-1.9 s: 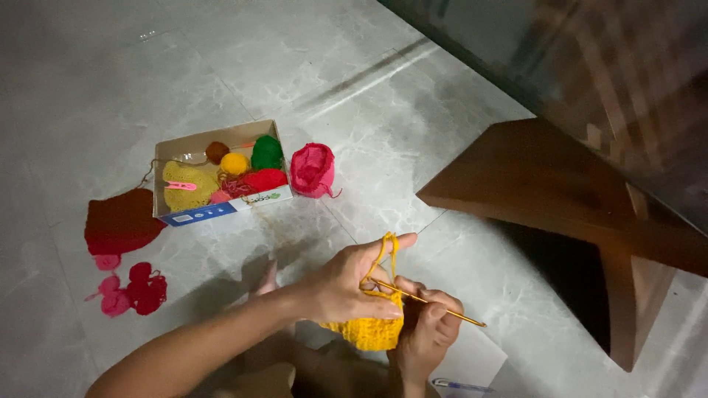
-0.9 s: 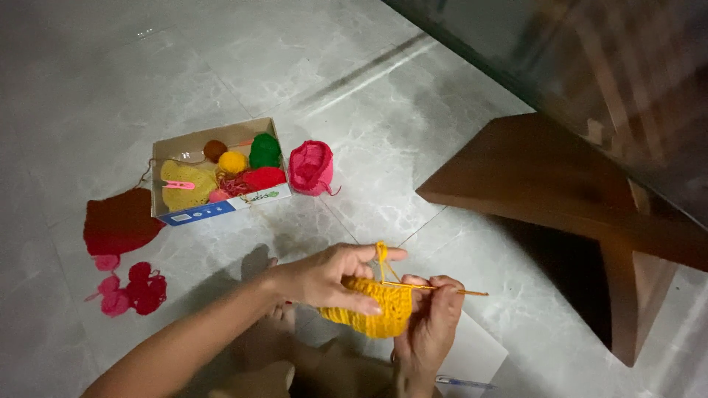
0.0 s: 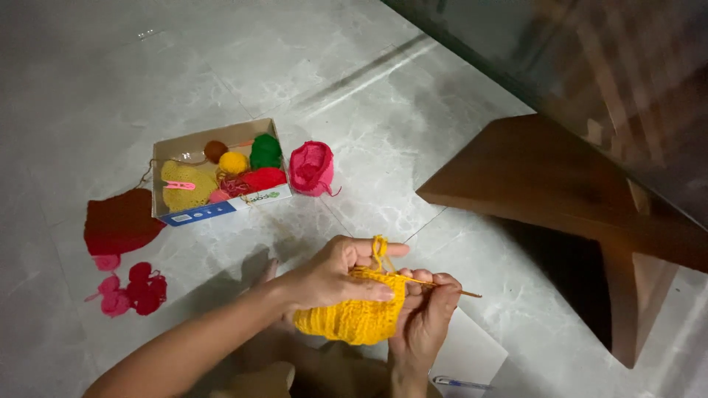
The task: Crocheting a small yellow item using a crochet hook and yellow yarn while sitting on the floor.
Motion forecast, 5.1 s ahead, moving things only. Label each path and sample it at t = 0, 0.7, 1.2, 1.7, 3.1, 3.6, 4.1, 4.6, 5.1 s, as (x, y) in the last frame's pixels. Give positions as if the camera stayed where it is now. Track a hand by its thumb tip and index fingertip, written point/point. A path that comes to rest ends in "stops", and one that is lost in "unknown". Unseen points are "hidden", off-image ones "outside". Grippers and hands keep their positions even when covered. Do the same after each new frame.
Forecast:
yellow crocheted piece: (354, 312) (338, 319) (365, 312) (346, 310) hidden hidden hidden (377, 314) (371, 332)
gold crochet hook: (431, 285) (442, 309) (400, 323) (434, 346) hidden hidden hidden (424, 284) (425, 297)
left hand: (383, 300)/(407, 253) (362, 306)/(395, 265) (380, 299)/(403, 232) (375, 300)/(404, 245) (268, 164)/(278, 157) (9, 134)/(9, 133) (145, 89)/(132, 56) (251, 179)/(259, 160) (374, 344)/(414, 288)
right hand: (450, 291)/(436, 280) (444, 307)/(432, 300) (394, 302)/(395, 291) (429, 349)/(425, 327) unknown

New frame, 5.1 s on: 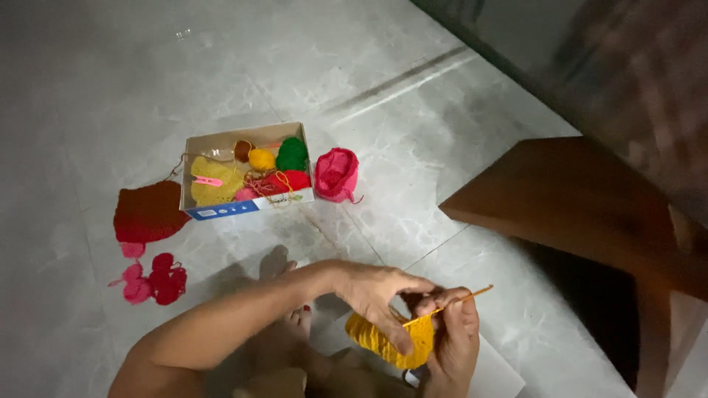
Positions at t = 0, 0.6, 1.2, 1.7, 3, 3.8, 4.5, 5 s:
yellow crocheted piece: (392, 337) (394, 312) (397, 336) (404, 343) (398, 318) (365, 325) (393, 322) (361, 319)
gold crochet hook: (447, 306) (446, 301) (454, 311) (470, 327) (453, 311) (467, 320) (441, 316) (453, 330)
left hand: (398, 348)/(437, 297) (411, 309)/(410, 302) (391, 301)/(386, 307) (387, 299)/(359, 298) (413, 304)/(399, 227) (393, 313)/(427, 249) (413, 299)/(410, 231) (390, 303)/(425, 255)
right hand: (455, 303)/(445, 303) (453, 302)/(451, 300) (465, 309)/(457, 304) (474, 326)/(465, 319) (441, 304)/(442, 298) (470, 318)/(468, 313) (425, 301)/(427, 296) (450, 327)/(449, 320)

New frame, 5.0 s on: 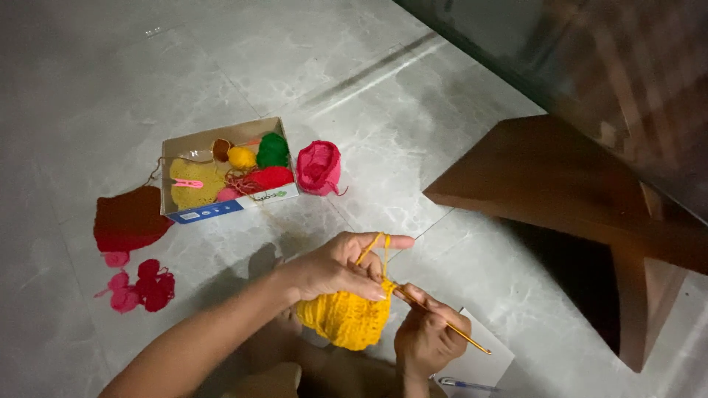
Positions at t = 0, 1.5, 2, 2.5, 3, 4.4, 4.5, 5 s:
yellow crocheted piece: (347, 315) (361, 322) (341, 324) (361, 306) (339, 312) (318, 314) (324, 312) (353, 318)
gold crochet hook: (440, 318) (446, 303) (441, 303) (419, 292) (408, 280) (379, 278) (386, 279) (420, 292)
left hand: (376, 297)/(409, 245) (386, 297)/(409, 242) (366, 297)/(395, 266) (375, 283)/(378, 287) (363, 279)/(369, 284) (339, 278)/(341, 285) (345, 277)/(347, 285) (368, 283)/(371, 290)
right hand: (437, 316)/(436, 309) (455, 309)/(448, 297) (457, 306)/(447, 299) (413, 314)/(414, 296) (424, 382)/(438, 386) (414, 375)/(435, 386) (409, 360)/(429, 364) (391, 286)/(388, 275)

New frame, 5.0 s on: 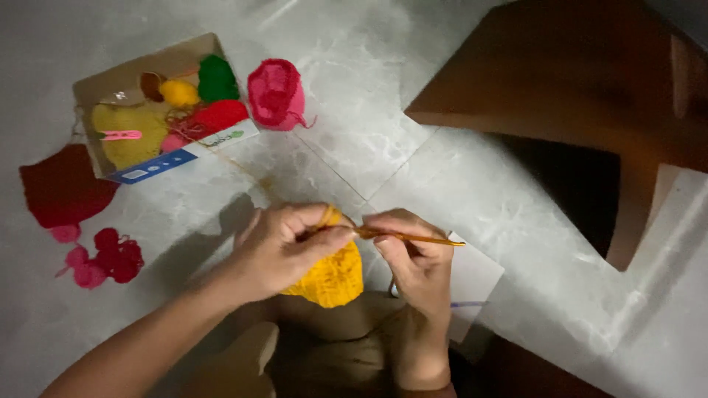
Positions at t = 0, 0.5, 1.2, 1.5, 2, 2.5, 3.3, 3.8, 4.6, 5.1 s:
yellow crocheted piece: (330, 275) (348, 243) (344, 263) (324, 279) (337, 261) (335, 274) (356, 268) (326, 280) (350, 268) (332, 273)
gold crochet hook: (407, 235) (413, 199) (421, 213) (422, 220) (422, 248) (444, 257) (413, 250) (418, 243) (418, 237) (417, 247)
left hand: (343, 234)/(349, 239) (353, 230)/(350, 153) (344, 253)/(375, 197) (326, 267)/(373, 227) (336, 247)/(367, 192) (353, 265)/(381, 216) (361, 244)/(358, 145) (348, 260)/(364, 171) (363, 251)/(363, 155) (354, 257)/(378, 182)
right hand: (373, 233)/(367, 219) (405, 198)/(397, 190) (429, 208)/(412, 205) (418, 218)/(403, 223) (393, 237)/(388, 232) (434, 253)/(424, 241) (391, 229)/(392, 218) (408, 237)/(407, 230) (407, 230)/(405, 225) (407, 236)/(407, 235)

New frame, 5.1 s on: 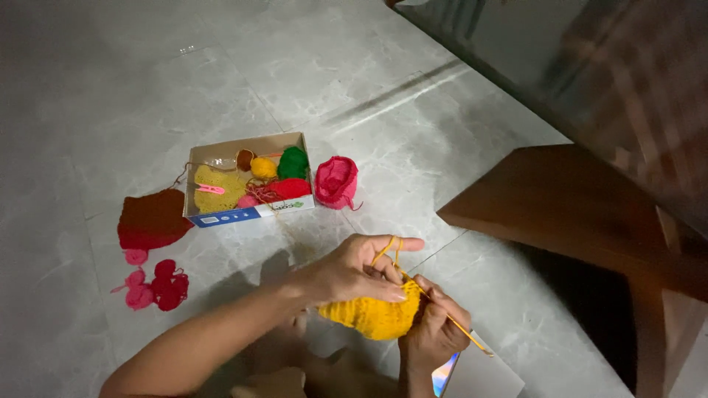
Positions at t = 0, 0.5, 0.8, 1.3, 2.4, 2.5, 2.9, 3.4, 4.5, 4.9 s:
yellow crocheted piece: (374, 312) (374, 307) (394, 314) (367, 319) (369, 318) (366, 319) (390, 314) (394, 324) (402, 316) (381, 319)
gold crochet hook: (445, 312) (448, 298) (439, 318) (452, 312) (463, 301) (469, 308) (445, 302) (460, 298) (447, 307) (457, 304)
left hand: (395, 299)/(420, 246) (388, 293)/(416, 247) (400, 296)/(420, 240) (399, 296)/(425, 258) (397, 301)/(401, 214) (395, 302)/(403, 214) (407, 299)/(414, 210) (390, 271)/(395, 241) (419, 306)/(414, 217) (408, 300)/(419, 230)
right hand: (437, 301)/(437, 299) (454, 294)/(445, 291) (426, 297)/(426, 290) (447, 306)/(442, 298) (470, 302)/(461, 294) (470, 308)/(462, 300) (453, 302)/(448, 295) (450, 305)/(451, 288) (448, 306)/(446, 299) (464, 305)/(459, 297)

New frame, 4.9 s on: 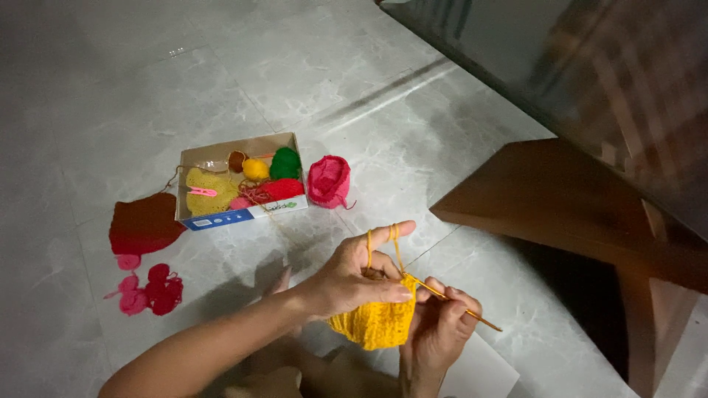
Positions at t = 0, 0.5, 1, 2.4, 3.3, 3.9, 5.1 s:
yellow crocheted piece: (376, 318) (363, 325) (394, 318) (363, 313) (369, 316) (375, 319) (357, 320)
gold crochet hook: (451, 302) (457, 309) (442, 303) (440, 327) (448, 314) (421, 323) (453, 316)
left hand: (403, 299)/(412, 229) (388, 297)/(415, 237) (406, 307)/(408, 251) (378, 294)/(399, 251) (389, 303)/(406, 235) (394, 310)/(394, 222) (380, 305)/(412, 243)
right hand: (459, 302)/(453, 295) (468, 313)/(459, 303) (441, 300)/(437, 293) (421, 308)/(422, 305) (450, 310)/(439, 305) (414, 314)/(418, 311) (449, 313)/(444, 303)

